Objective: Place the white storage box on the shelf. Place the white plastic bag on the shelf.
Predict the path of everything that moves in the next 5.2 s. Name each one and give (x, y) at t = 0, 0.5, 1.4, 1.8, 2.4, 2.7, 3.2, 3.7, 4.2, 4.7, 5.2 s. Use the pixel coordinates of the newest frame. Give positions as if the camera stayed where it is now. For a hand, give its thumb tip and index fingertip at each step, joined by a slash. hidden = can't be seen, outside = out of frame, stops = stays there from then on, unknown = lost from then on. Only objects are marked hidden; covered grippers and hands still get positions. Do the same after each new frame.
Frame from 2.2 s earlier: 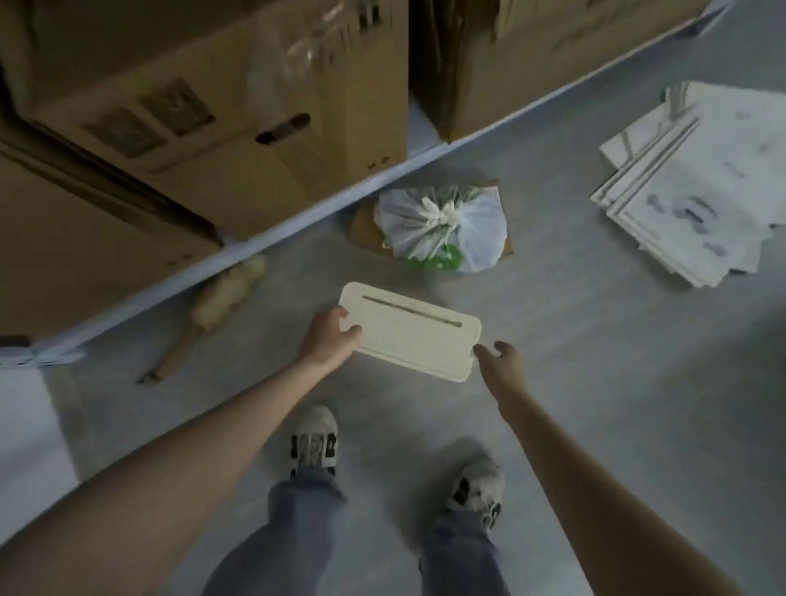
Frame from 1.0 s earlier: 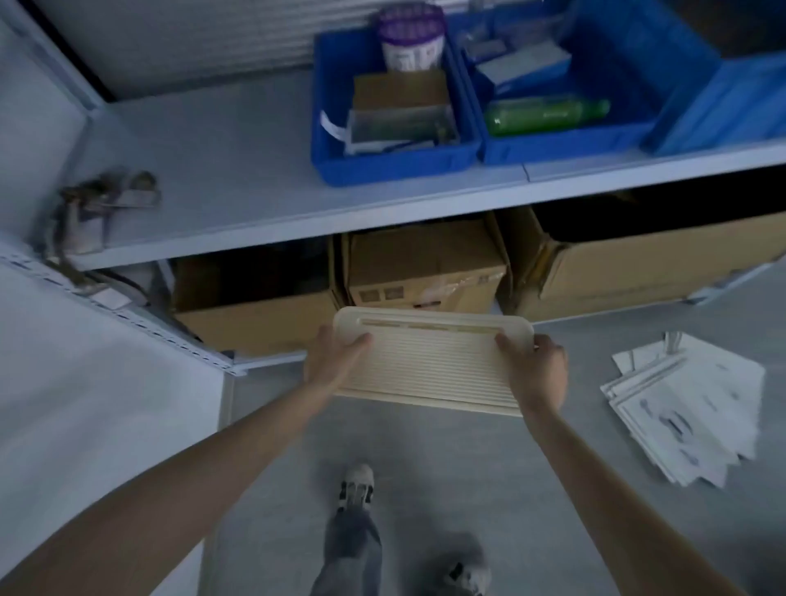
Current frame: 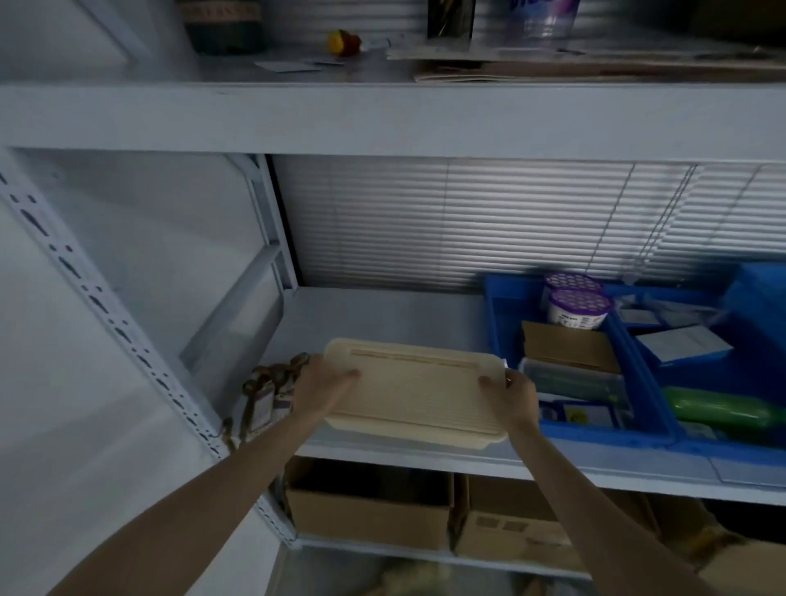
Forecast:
white lidded storage box: (415, 391) (425, 361) (429, 300) (429, 296) stops
knotted white and green plastic bag: outside outside outside outside outside outside outside outside outside (480, 493) (420, 383)
left hand: (361, 370)/(334, 362) (384, 350)/(363, 326) (410, 307)/(404, 286) (417, 311)/(410, 287) outside outside outside outside outside (419, 440)/(411, 453) (383, 372)/(380, 383)
right hand: (483, 380)/(488, 386) (483, 354)/(490, 335) (460, 305)/(464, 290) (471, 308)/(481, 293) outside outside outside outside outside (487, 438)/(494, 423) (426, 344)/(433, 337)

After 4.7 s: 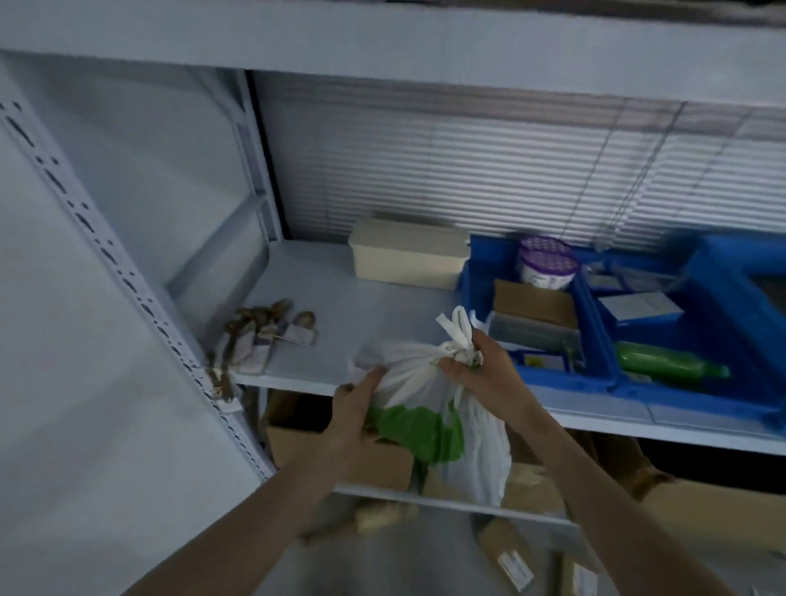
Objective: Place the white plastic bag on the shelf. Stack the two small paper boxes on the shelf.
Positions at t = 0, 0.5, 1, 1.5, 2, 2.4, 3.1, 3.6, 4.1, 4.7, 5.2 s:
knotted white and green plastic bag: (436, 412) (393, 324) (395, 331) (400, 310) (404, 300) stops
small brown labeled paper box: (507, 553) (507, 553) (507, 553) (507, 553) (507, 553) (508, 553) (509, 553) (511, 571) (522, 583) (517, 573) outside
small brown labeled paper box: (577, 576) (577, 576) (577, 576) (577, 576) (577, 576) (577, 576) (577, 576) (577, 576) (572, 594) (538, 579) outside
left hand: (386, 366)/(379, 382) (359, 314)/(357, 326) (370, 341)/(354, 309) (380, 328)/(373, 299) (378, 336)/(383, 307) (441, 438)/(441, 443) (487, 562)/(490, 566) (510, 555)/(501, 558) (520, 564)/(510, 559) (534, 557)/(512, 547) (572, 576)/(552, 569)
right hand: (443, 361)/(451, 350) (399, 288)/(406, 282) (399, 365)/(420, 315) (415, 333)/(425, 293) (424, 338)/(421, 306) (489, 456)/(483, 464) (512, 579)/(525, 549) (508, 590)/(517, 562) (555, 595)/(596, 591) (531, 585)/(548, 569) outside

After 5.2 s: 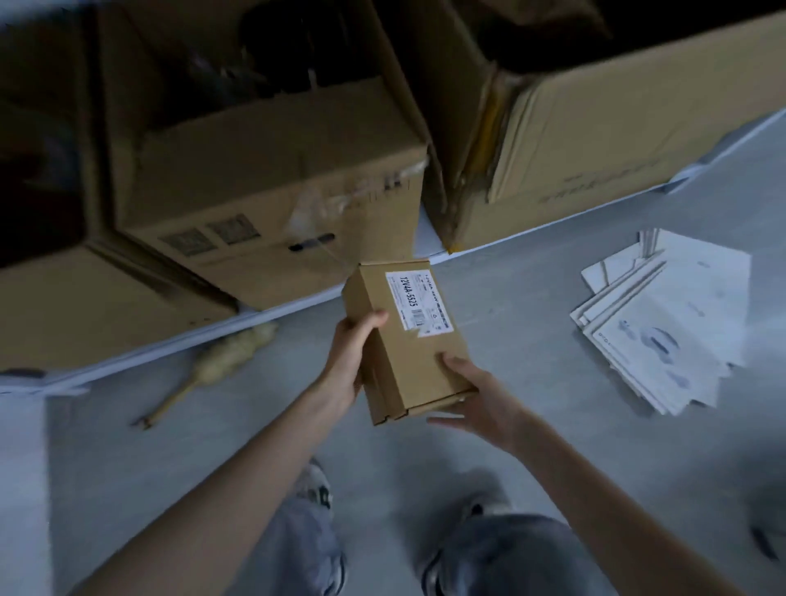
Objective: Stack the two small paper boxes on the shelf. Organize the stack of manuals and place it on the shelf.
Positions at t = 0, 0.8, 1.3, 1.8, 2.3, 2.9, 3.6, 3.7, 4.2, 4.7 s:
small brown labeled paper box: (372, 359) hidden hidden outside outside hidden hidden hidden hidden hidden
small brown labeled paper box: (413, 337) hidden hidden outside outside outside hidden hidden hidden hidden

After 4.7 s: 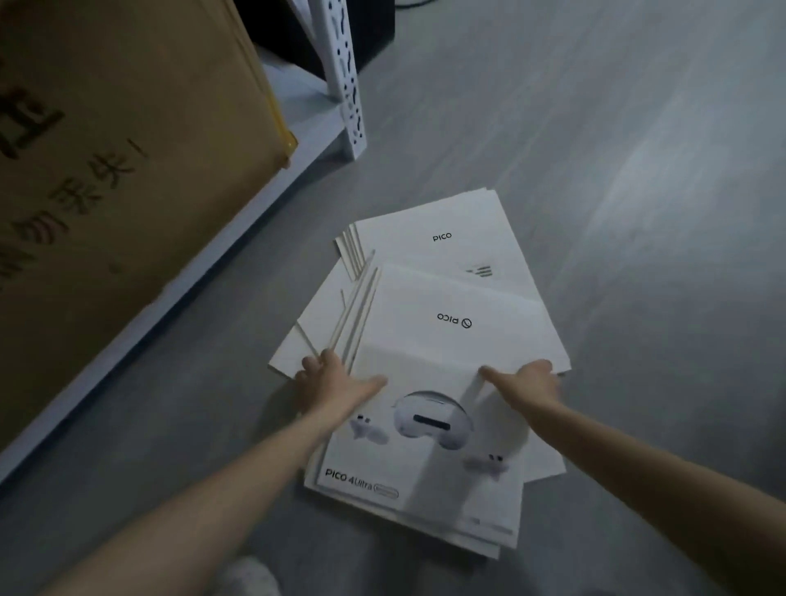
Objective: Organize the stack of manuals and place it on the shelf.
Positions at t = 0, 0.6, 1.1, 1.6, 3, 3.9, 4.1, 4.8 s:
stack of white PICO manuals: (430, 375) (453, 336) (452, 337) (445, 347) (430, 374) (423, 191) (426, 197) (426, 198)
left hand: (382, 381)/(330, 360) (386, 347)/(369, 352) (394, 330)/(345, 307) (344, 341)/(302, 350) (367, 333)/(343, 321) (333, 179)/(320, 142) (337, 175)/(327, 140) (322, 162)/(289, 124)
right hand: (482, 366)/(536, 370) (511, 272)/(526, 263) (494, 329)/(518, 320) (476, 319)/(511, 307) (484, 333)/(497, 334) (511, 183)/(538, 140) (519, 184)/(536, 145) (525, 186)/(549, 144)

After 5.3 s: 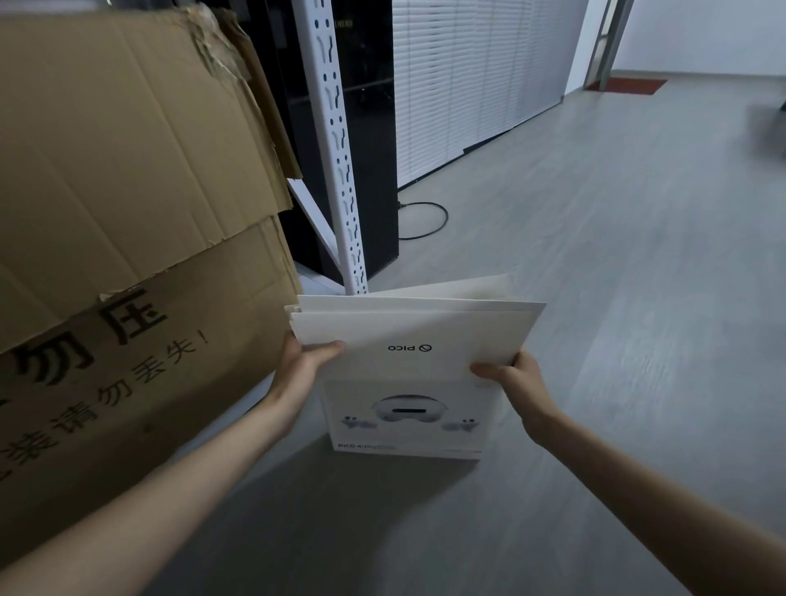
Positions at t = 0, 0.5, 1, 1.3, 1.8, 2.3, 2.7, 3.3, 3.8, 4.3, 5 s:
stack of white PICO manuals: (411, 372) (411, 376) (414, 384) (419, 394) (426, 384) (428, 425) (429, 440) (426, 454) (429, 459) (423, 424) hidden
left hand: (346, 341)/(333, 323) (326, 292)/(323, 302) (401, 361)/(380, 318) (426, 354)/(401, 341) (359, 365)/(345, 357) (358, 457)/(340, 431) (311, 354)/(329, 375) (336, 381)/(331, 387) (356, 437)/(345, 421) (325, 316)/(301, 339) unknown
right hand: (473, 368)/(480, 343) (499, 283)/(501, 307) (510, 291)/(502, 317) (516, 280)/(500, 303) (539, 372)/(515, 379) (526, 422)/(527, 397) (533, 455)/(528, 426) (560, 379)/(553, 398) (529, 445)/(530, 416) (560, 337)/(568, 334) unknown

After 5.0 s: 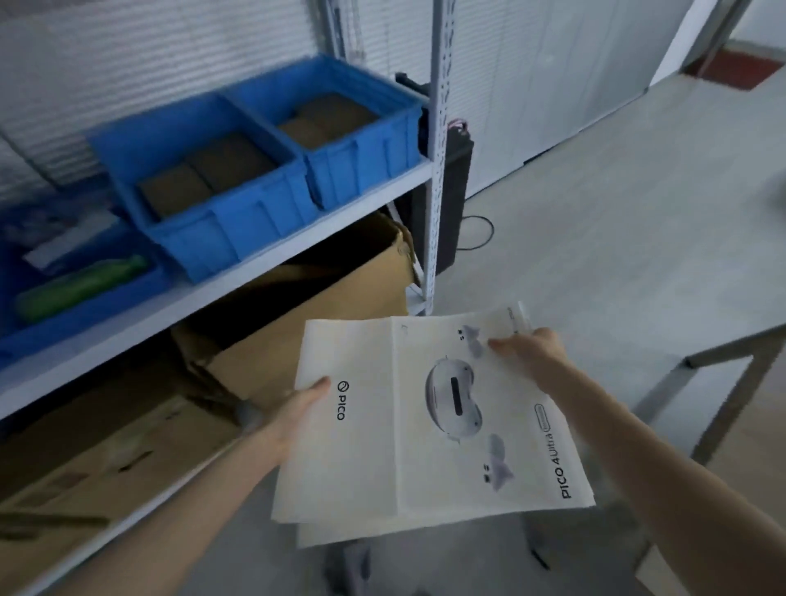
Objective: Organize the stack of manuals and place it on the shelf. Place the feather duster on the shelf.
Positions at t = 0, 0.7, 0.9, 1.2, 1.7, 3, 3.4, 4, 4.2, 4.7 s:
stack of white PICO manuals: (418, 420) outside hidden hidden hidden hidden hidden hidden hidden hidden
right hand: (492, 340)/(505, 346) outside unknown

